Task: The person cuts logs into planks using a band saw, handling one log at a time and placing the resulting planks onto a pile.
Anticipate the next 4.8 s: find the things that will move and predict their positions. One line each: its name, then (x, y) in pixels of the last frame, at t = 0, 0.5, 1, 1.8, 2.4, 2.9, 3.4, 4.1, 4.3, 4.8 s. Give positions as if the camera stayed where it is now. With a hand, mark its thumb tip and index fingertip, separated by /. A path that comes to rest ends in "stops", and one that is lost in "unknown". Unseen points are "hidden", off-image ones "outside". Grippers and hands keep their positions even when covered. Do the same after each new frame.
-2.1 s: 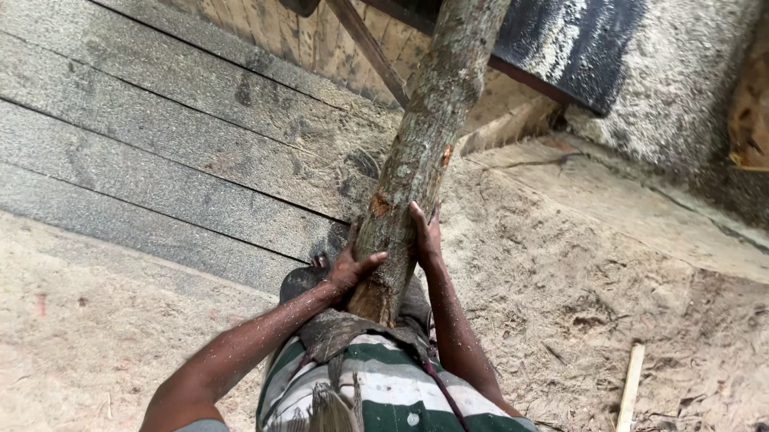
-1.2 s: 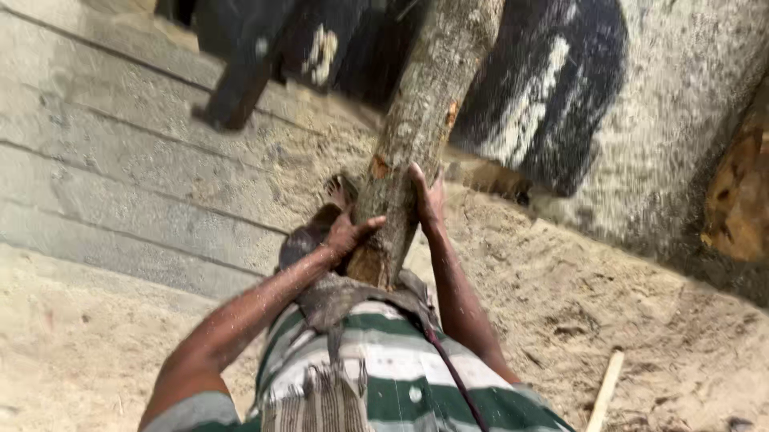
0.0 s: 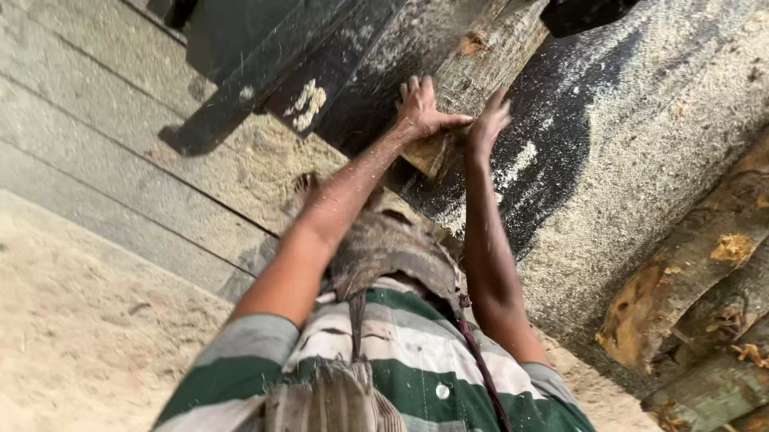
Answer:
grey bark-covered log: (487, 60) (516, 62) (519, 14) (629, 124) (568, 211) (510, 293) (494, 363) stops
thin slab with grey bark: hidden hidden hidden hidden hidden hidden (459, 241) (384, 201) (373, 201) (417, 181)
long dark wooden spacer bar: (255, 84) (255, 84) (255, 84) (391, 60) (423, 94) stops
left hand: (468, 120)/(427, 71) (418, 131)/(400, 93) (214, 76)/(139, 2) (348, 152)/(294, 89) (341, 260)/(336, 225) (434, 333)/(418, 321) (399, 299)/(397, 312) (204, 283)/(223, 257) (194, 267)/(217, 244) (288, 279)/(294, 240)
right hand: (503, 92)/(512, 103) (519, 92)/(527, 95) (561, 6)/(560, 19) (381, 67)/(406, 58) (486, 248)/(527, 256) (405, 343)/(434, 348) (404, 368)/(412, 361) (348, 200)/(364, 203) (346, 197)/(352, 200) (397, 187)/(387, 193)

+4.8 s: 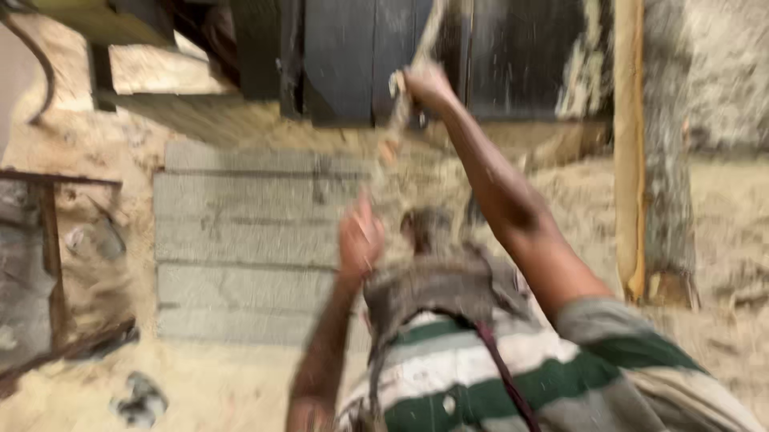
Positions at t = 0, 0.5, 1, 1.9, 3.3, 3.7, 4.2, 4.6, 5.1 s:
grey bark-covered log: (655, 150) (655, 150) (655, 150) (655, 150) (448, 181) (418, 216) (387, 206) (392, 193) (390, 173)
thin slab with grey bark: (415, 72) (427, 143) (428, 123) (426, 78) hidden hidden hidden hidden hidden
left hand: (375, 218)/(360, 190) (416, 241)/(411, 239) (419, 202)/(411, 210) (404, 142)/(417, 151) (426, 299)/(428, 294) (424, 329)/(426, 328) (385, 344)/(378, 340) (393, 319)/(391, 316) (386, 308)/(381, 302)
right hand: (405, 93)/(404, 105) (434, 131)/(460, 125) (431, 160)/(449, 139) (538, 319)/(536, 313) (469, 258)/(449, 268) (456, 282)/(450, 282) (428, 301)/(432, 298) (431, 277)/(433, 282) (419, 265)/(421, 266)

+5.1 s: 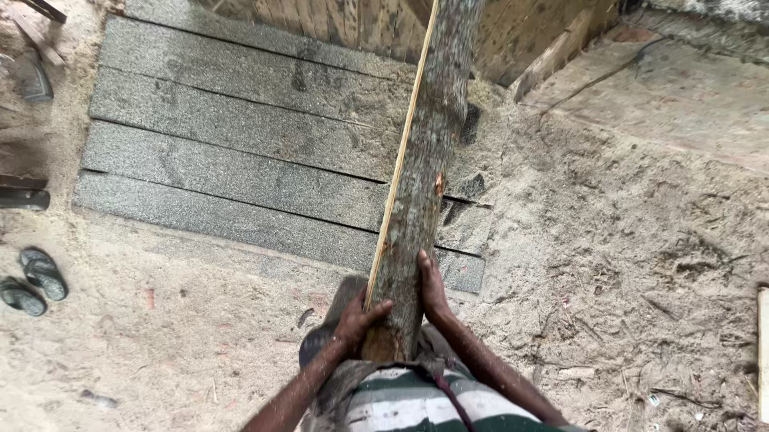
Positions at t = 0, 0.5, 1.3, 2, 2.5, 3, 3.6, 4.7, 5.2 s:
grey bark-covered log: (424, 168) (430, 153) (442, 84) outside outside (453, 11) outside hidden hidden
thin pale sawn plank: hidden hidden hidden hidden hidden hidden hidden outside (526, 51)
left hand: (389, 307)/(380, 288) (398, 300)/(385, 267) (420, 250)/(378, 187) (433, 165)/(391, 98) (444, 82)/(408, 1) (425, 89)/(394, 39) (416, 203)/(408, 189) (450, 173)/(439, 160) (462, 198)/(430, 175)
right hand: (426, 259)/(423, 252) (431, 252)/(428, 242) (433, 188)/(430, 179) (403, 112)/(455, 91) (421, 16)/(477, 7) (487, 63)/(480, 53) outside (570, 39)/(585, 29) (468, 153)/(498, 127)

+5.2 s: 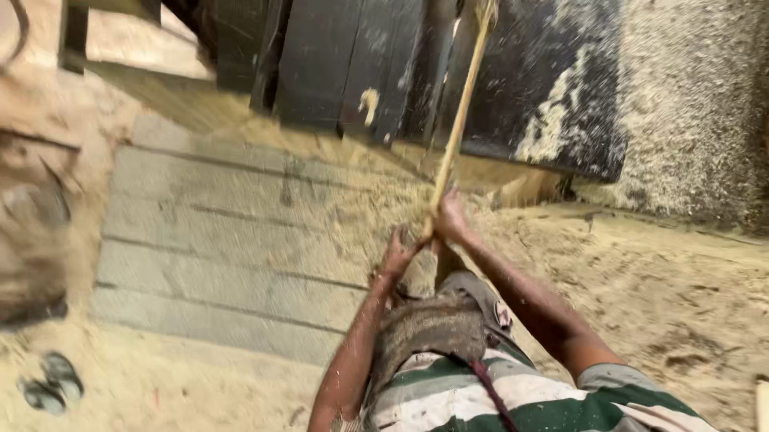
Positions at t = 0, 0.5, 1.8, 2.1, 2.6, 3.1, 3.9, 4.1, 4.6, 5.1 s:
thin pale sawn plank: (460, 120) (414, 169) (300, 16) hidden hidden hidden hidden hidden hidden hidden
slab with brown bark: hidden hidden hidden hidden (530, 104) (479, 172) (457, 121) (464, 95) (451, 91) (452, 62)
long dark wooden spacer bar: (363, 70) (363, 70) (363, 70) (362, 78) (368, 145) stops
left hand: (424, 238)/(399, 227) (377, 330)/(364, 308) (324, 106)/(284, 94) (340, 169)/(349, 176) (354, 259)/(365, 265) (421, 259)/(415, 252) (437, 206)/(413, 210) (452, 191)/(414, 172) (423, 149)/(426, 127) (407, 193)/(406, 168)
right hand: (430, 206)/(453, 183) (389, 201)/(418, 174) (478, 187)/(476, 182) (421, 176)/(426, 160) (449, 137)/(468, 117) (445, 221)/(495, 199) (449, 188)/(468, 163) (460, 151)/(477, 125) (457, 90)/(475, 63) (469, 131)/(461, 111)

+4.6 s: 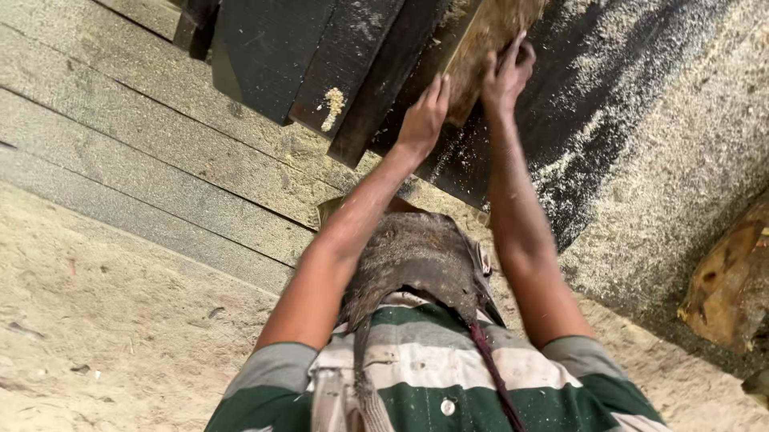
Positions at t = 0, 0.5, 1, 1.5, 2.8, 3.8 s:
slab with brown bark: (490, 42) (514, 7) (520, 43) (526, 74) (387, 70) hidden
left hand: (428, 97)/(443, 73) (391, 144)/(403, 116) (332, 215)/(330, 202) (313, 222)/(309, 215) (343, 117)/(349, 140) (272, 142)/(266, 122)
right hand: (493, 42)/(530, 18) (490, 103)/(492, 75) (475, 145)/(485, 122) (504, 110)/(551, 110) (401, 127)/(424, 94) (399, 245)/(420, 230)

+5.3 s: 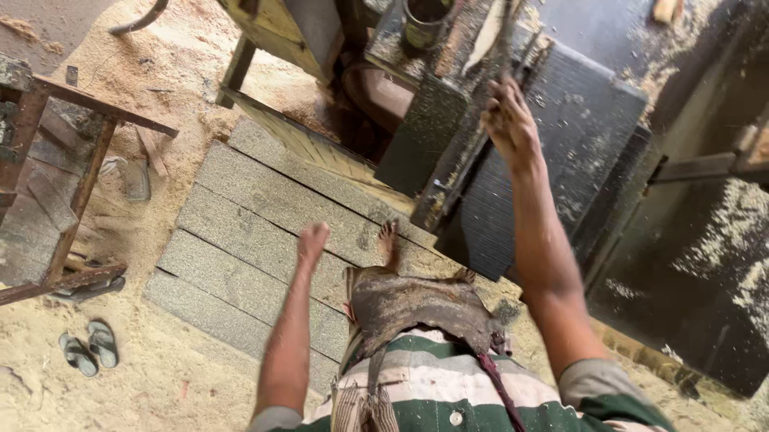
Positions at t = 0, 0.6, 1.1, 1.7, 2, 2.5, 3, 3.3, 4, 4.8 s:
dark long-handled oil brush: (507, 48) outside (726, 298) (624, 279) (587, 281) (644, 270) outside outside (738, 176) (472, 16)
left hand: (326, 221)/(324, 232) (354, 250)/(341, 248) (471, 188)/(472, 174) (497, 213)/(499, 195) (498, 211)/(500, 193) (500, 213)/(503, 195) (508, 206)/(511, 188) (511, 207)/(516, 190) (507, 196)/(510, 178) (500, 219)/(503, 201)
right hand: (512, 92)/(506, 76) outside/(762, 326) (689, 268)/(668, 268) (593, 296)/(586, 292) (571, 313)/(558, 316) (629, 289)/(607, 283) outside outside (729, 222)/(705, 223) (486, 37)/(465, 42)

